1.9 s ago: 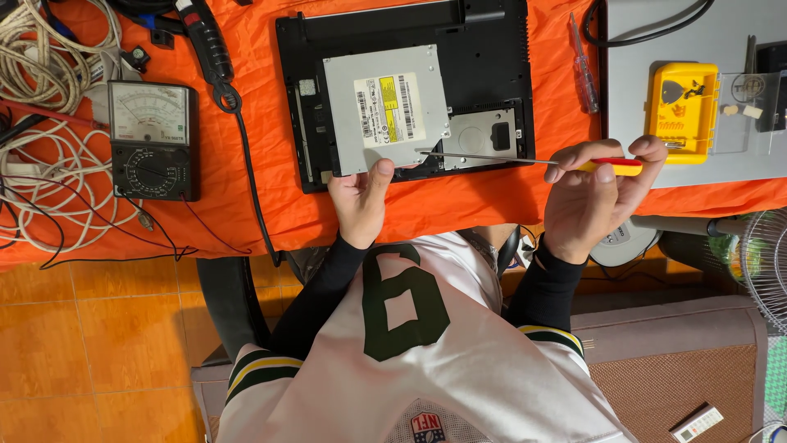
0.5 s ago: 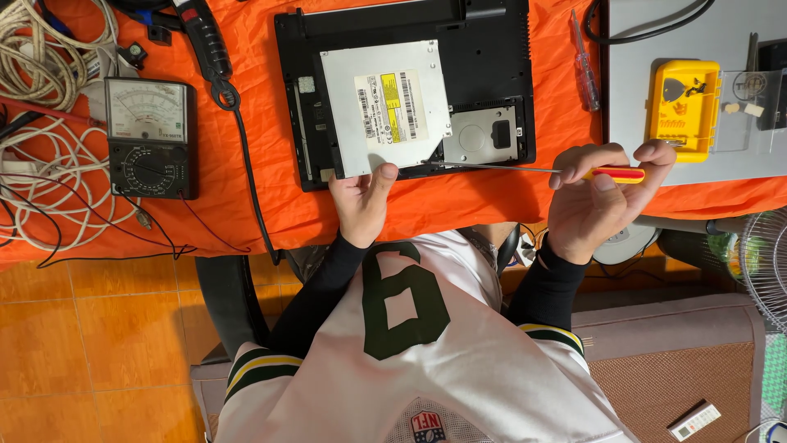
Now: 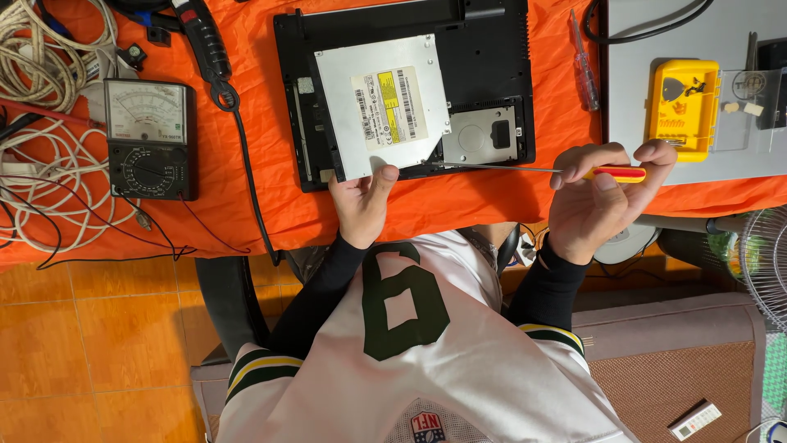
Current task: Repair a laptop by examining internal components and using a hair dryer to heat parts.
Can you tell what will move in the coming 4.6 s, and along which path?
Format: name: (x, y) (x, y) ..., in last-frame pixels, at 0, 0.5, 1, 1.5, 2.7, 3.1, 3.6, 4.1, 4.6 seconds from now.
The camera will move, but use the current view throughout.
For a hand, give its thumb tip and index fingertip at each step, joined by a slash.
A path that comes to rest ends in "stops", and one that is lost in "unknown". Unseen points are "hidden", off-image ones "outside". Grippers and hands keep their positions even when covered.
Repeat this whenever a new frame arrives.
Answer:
yellow and red screwdriver: (556, 171) (558, 169) (559, 166) (563, 163) (559, 151) (558, 150) (556, 147) stops
left hand: (390, 171)/(385, 151) (391, 171)/(386, 150) (390, 164)/(386, 145) (393, 160)/(368, 130) stops
right hand: (601, 173)/(634, 159) (604, 170)/(635, 160) (607, 167)/(638, 161) (618, 169)/(628, 161) (624, 147)/(621, 148) (620, 143)/(620, 145) (621, 139)/(619, 138) (600, 136)/(625, 121) (608, 134)/(626, 126)

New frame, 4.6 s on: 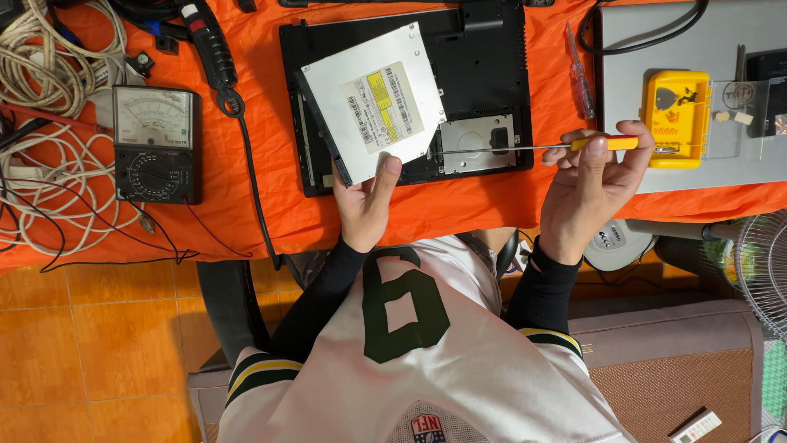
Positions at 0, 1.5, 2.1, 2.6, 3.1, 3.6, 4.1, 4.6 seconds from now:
silver laptop optical drive: (374, 103) (381, 104) (376, 102) (376, 101) (379, 99) (380, 90) (386, 88) (387, 89)
yellow and red screwdriver: (548, 146) (547, 149) (550, 149) (554, 164) (530, 172) (513, 173) (512, 173) (502, 173)
left hand: (393, 167)/(372, 138) (397, 166)/(380, 140) (398, 166)/(373, 136) (401, 164)/(371, 130) (398, 159)/(375, 128) (398, 152)/(377, 119) (400, 146)/(386, 118) (399, 150)/(388, 121)
right hand: (599, 138)/(616, 131) (593, 137)/(607, 137) (595, 141)/(615, 142) (592, 163)/(625, 164) (554, 187)/(614, 143) (541, 184)/(565, 143) (542, 170)/(560, 138) (530, 165)/(544, 139)

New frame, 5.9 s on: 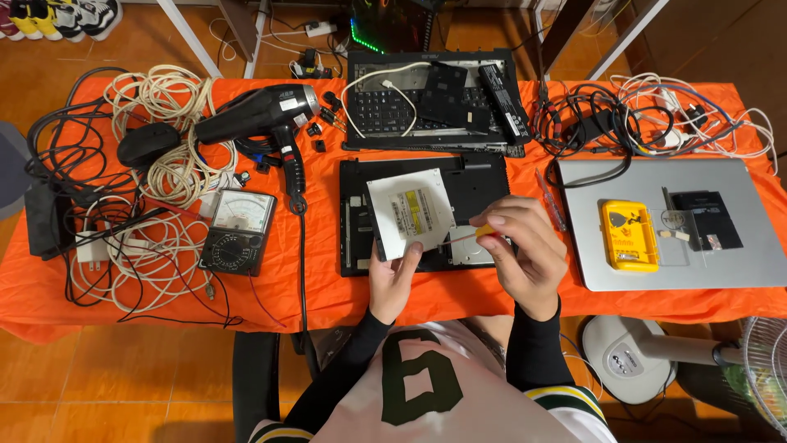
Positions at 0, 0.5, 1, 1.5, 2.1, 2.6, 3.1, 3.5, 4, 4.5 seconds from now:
yellow and red screwdriver: (475, 234) (470, 236) (464, 232) (463, 227) (459, 237) (469, 239) stops
right hand: (479, 233)/(491, 213) (474, 231)/(485, 210) (472, 226)/(478, 206) (465, 221)/(472, 199) (458, 234)/(469, 218) (466, 243)/(479, 219) (475, 239)/(477, 221) stops

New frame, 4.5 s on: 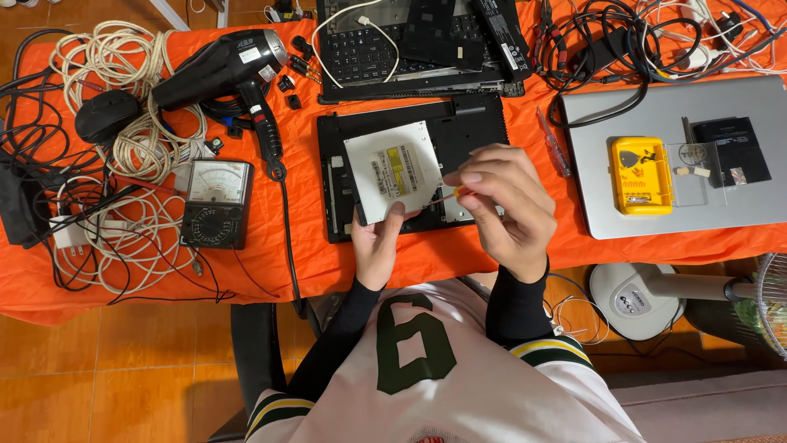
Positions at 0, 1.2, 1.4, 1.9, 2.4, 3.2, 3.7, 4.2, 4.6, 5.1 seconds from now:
silver laptop optical drive: (392, 170) (392, 172) (393, 170) (393, 171) (394, 173) (393, 173) (396, 176) (284, 165) (304, 167) (330, 170)
yellow and red screwdriver: (451, 194) (445, 195) (445, 191) (446, 186) (450, 191) (447, 192) (567, 172) (542, 168) (545, 185) (539, 225)
left hand: (398, 206)/(397, 188) (400, 210)/(396, 191) (400, 208)/(393, 191) (400, 208)/(396, 191) (402, 208)/(398, 190) (401, 210)/(397, 194) (398, 214)/(394, 196) (305, 201)/(285, 180) (318, 200)/(304, 179) (336, 205)/(327, 185)
right hand: (457, 189)/(464, 172) (456, 196)/(465, 175) (456, 199)/(466, 182) (452, 205)/(463, 188) (452, 203)/(463, 188) (453, 203)/(468, 187) (629, 179)/(690, 168) (563, 179)/(569, 177) (524, 184)/(533, 172) (509, 194)/(525, 181)

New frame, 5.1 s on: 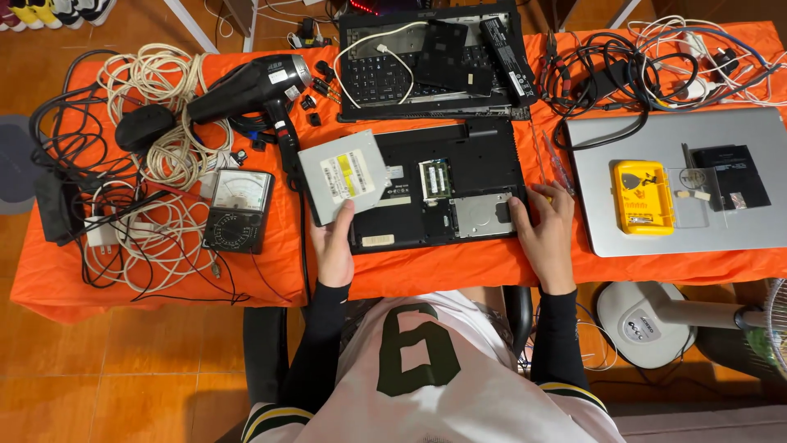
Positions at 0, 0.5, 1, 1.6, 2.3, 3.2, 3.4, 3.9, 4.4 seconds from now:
silver laptop optical drive: (344, 175) (338, 176) (394, 196) (418, 201) (418, 202) (410, 199) (411, 198) (421, 210) (417, 250)
left hand: (348, 207)/(340, 188) (354, 212)/(327, 184) (394, 238)/(377, 202) (383, 225)/(382, 198) (393, 226)/(384, 192) (396, 235)/(374, 184) (400, 241)/(375, 185) (396, 239)/(379, 192) (389, 306)/(382, 197)
right hand: (512, 203)/(527, 192) (523, 201)/(538, 183) (444, 202)/(435, 186) (461, 206)/(454, 188) (460, 205)/(453, 189) (449, 215)/(449, 189) (451, 214)/(450, 187) (447, 221)/(443, 214) (435, 243)/(455, 228)

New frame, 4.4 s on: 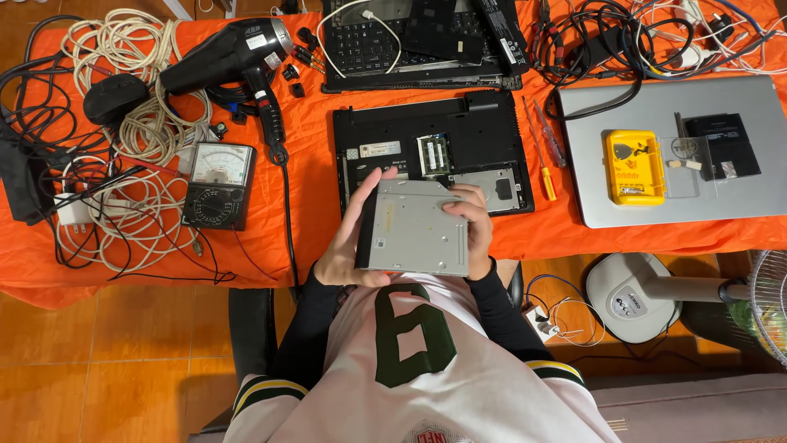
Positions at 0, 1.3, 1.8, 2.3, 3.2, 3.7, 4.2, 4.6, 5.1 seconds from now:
silver laptop optical drive: (413, 226) (404, 209) (357, 150) (317, 50) (320, 113) (328, 66) (326, 72) (325, 69) (338, 87)
left hand: (385, 283)/(377, 171) (413, 254)/(381, 172) (377, 198)/(320, 101) (317, 71)/(322, 34) (330, 69)/(319, 39) (338, 86)/(317, 49) (337, 87)/(317, 52) (336, 88)/(315, 52) (352, 129)/(321, 52)
right hand: (433, 220)/(452, 204) (439, 210)/(444, 224) (471, 174)/(464, 160) (486, 55)/(480, 54) (502, 102)/(492, 101) (505, 79)/(495, 81) (499, 79)/(490, 79) (498, 81)/(488, 82) (512, 75)/(504, 76)

